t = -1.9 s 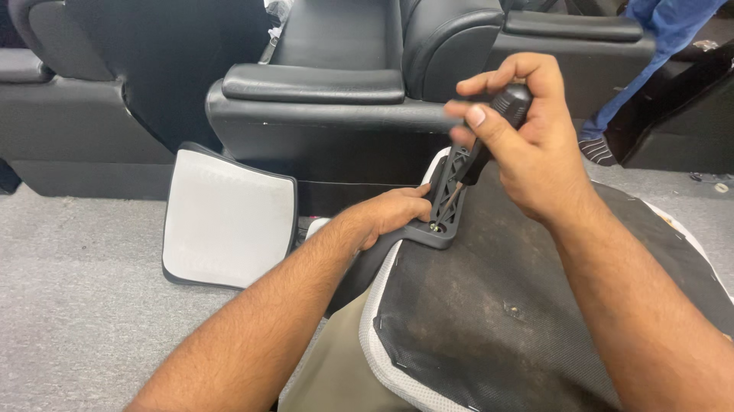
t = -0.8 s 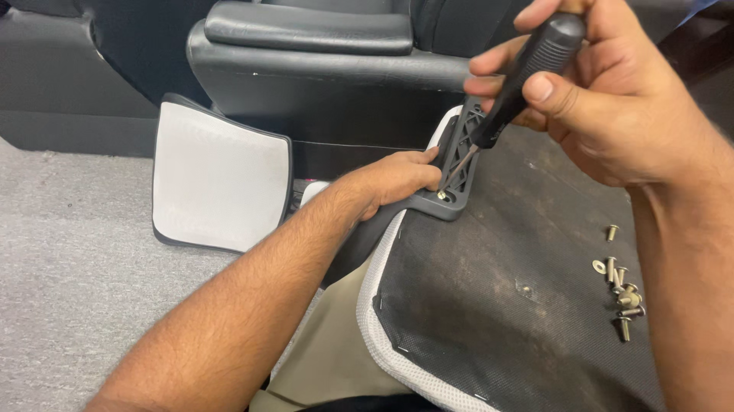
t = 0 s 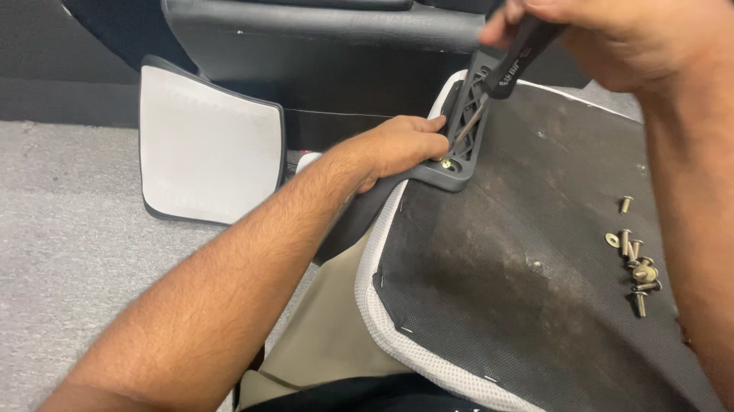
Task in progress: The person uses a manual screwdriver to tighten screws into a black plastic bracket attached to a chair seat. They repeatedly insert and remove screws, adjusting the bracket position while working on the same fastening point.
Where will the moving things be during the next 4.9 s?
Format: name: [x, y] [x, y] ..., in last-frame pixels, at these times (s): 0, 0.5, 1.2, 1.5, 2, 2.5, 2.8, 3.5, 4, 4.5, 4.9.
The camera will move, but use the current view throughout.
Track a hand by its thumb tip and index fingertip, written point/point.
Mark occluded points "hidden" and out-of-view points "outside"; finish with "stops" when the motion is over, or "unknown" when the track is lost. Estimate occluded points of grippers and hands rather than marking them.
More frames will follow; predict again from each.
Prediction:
black-handled screwdriver: [513, 66] [477, 58] [530, 71] [517, 69] [494, 65] [494, 68] [475, 61] [491, 61] [497, 72] [527, 90] [499, 98]
brass screw: [445, 164] [441, 160] [444, 160] [443, 161] [441, 163] [441, 163] [435, 160] [440, 167] [436, 170] [437, 169] [430, 170]
left hand: [435, 157]/[431, 124] [434, 154]/[431, 121] [428, 143]/[437, 131] [429, 142]/[433, 134] [431, 141]/[436, 141] [436, 156]/[436, 129] [441, 131]/[443, 156] [441, 131]/[440, 147] [439, 139]/[439, 157] [436, 137]/[436, 159] [434, 144]/[434, 151]
right hand: [555, 2]/[547, 18] outside outside/[570, 10] unknown

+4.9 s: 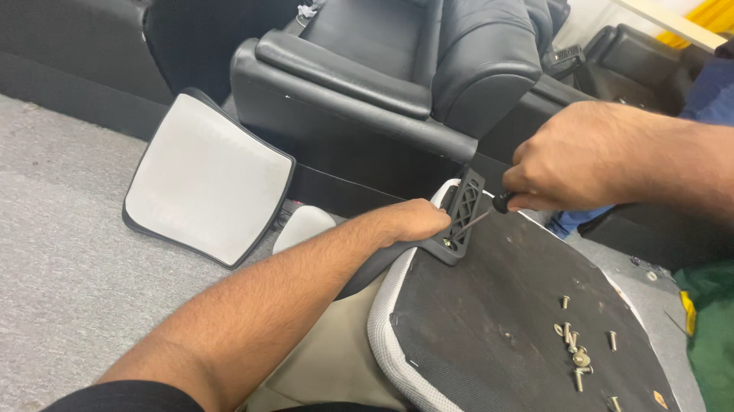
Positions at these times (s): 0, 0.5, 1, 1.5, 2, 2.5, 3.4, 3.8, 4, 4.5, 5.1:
black-handled screwdriver: [508, 200] [508, 189] [488, 179] [492, 175] [523, 171] [561, 171] [511, 174] [510, 175] [513, 175] [521, 189] [513, 174]
left hand: [442, 222]/[437, 227] [446, 233]/[439, 212] [445, 234]/[440, 213] [448, 235]/[441, 213] [444, 236]/[443, 211] [447, 240]/[443, 201] [442, 222]/[442, 197] [445, 222]/[444, 200] [444, 222]/[445, 201] [442, 224]/[447, 204] [448, 214]/[446, 211]
right hand: [513, 209]/[537, 186] [533, 191]/[517, 160] [493, 163]/[519, 105] [499, 145]/[540, 103] [564, 138]/[585, 105] [618, 134]/[596, 136] [552, 148]/[530, 148] [528, 142]/[569, 118] [534, 138]/[551, 124] [542, 136]/[554, 148] [559, 117]/[541, 125]

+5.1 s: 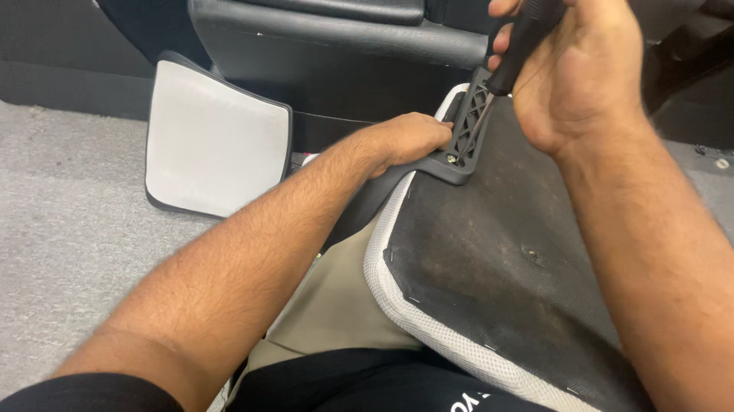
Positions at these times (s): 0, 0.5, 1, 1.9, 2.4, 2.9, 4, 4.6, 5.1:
black-handled screwdriver: [509, 65] [517, 58] [510, 61] [522, 61] [535, 62] [530, 69] [519, 77] [508, 75] [540, 86]
left hand: [445, 139]/[445, 138] [443, 141]/[443, 147] [442, 143]/[441, 148] [443, 148]/[440, 150] [448, 151]/[449, 164] [457, 148]/[460, 161] [452, 152]/[452, 163] [449, 152]/[451, 166] [449, 148]/[447, 158]
right hand: outside outside outside outside outside/[574, 10] outside/[574, 12] outside/[555, 60] outside/[539, 10] outside/[599, 14]

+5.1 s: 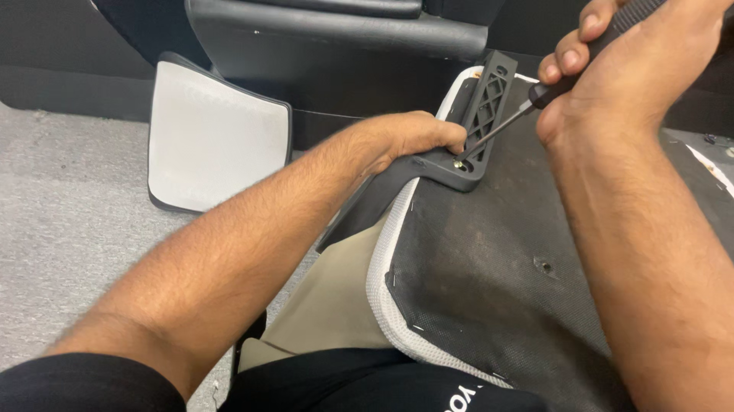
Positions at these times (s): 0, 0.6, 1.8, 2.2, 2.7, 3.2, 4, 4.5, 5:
black-handled screwdriver: [555, 85] [529, 71] [527, 74] [490, 83] [515, 80] [526, 79] [548, 94] [554, 92] [529, 93]
right hand: outside/[619, 6] outside/[586, 23] outside/[583, 25] outside/[539, 42] outside/[558, 7] outside/[553, 8] [605, 35]/[583, 45] [601, 21]/[618, 49] [565, 67]/[557, 49]

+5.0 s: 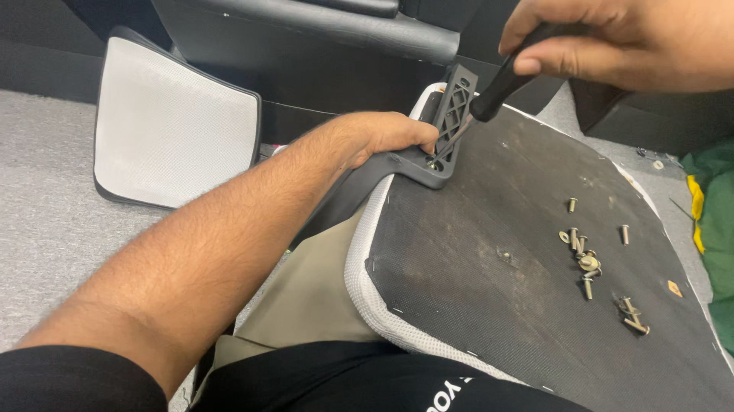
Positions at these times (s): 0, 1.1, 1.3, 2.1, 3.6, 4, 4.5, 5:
black-handled screwdriver: [497, 94] [499, 81] [509, 98] [512, 98] [491, 100] [505, 108] [507, 113] [565, 139]
right hand: [528, 72]/[520, 56] [519, 39]/[531, 26] [541, 84]/[551, 62] [548, 50]/[568, 37] [529, 75]/[533, 53] [535, 92]/[533, 71] [551, 92]/[551, 66] [567, 147]/[584, 132]

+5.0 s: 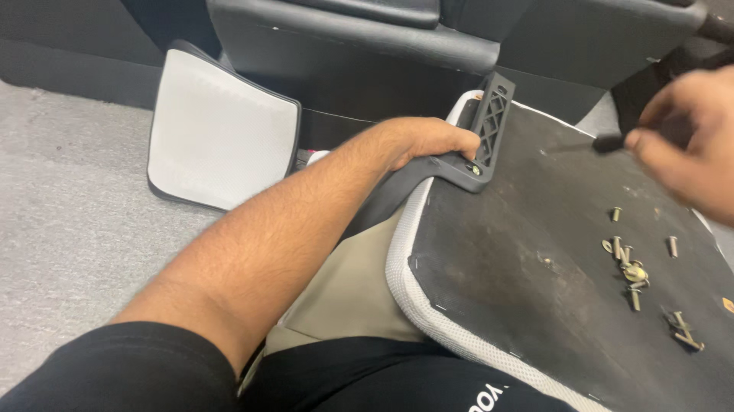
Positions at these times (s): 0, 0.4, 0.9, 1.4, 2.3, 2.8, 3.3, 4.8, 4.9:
black-handled screwdriver: [622, 142] [548, 218] [551, 233] stops
brass screw: [475, 171] [475, 171] [475, 165] hidden hidden hidden hidden [542, 210] [542, 210]
left hand: [470, 159]/[471, 163] [472, 159]/[472, 163] [464, 142]/[468, 157] [465, 144]/[468, 159] [481, 146]/[472, 161] [480, 145]/[466, 163] [480, 145]/[459, 164] [476, 140]/[450, 154] [475, 140]/[452, 154]
right hand: [615, 152]/[636, 136] [534, 220]/[547, 217] [481, 172]/[478, 165] [475, 167]/[480, 171] [518, 180]/[523, 169] [529, 217]/[516, 181] [528, 220]/[501, 176] [532, 201]/[522, 202] [569, 194]/[559, 191]

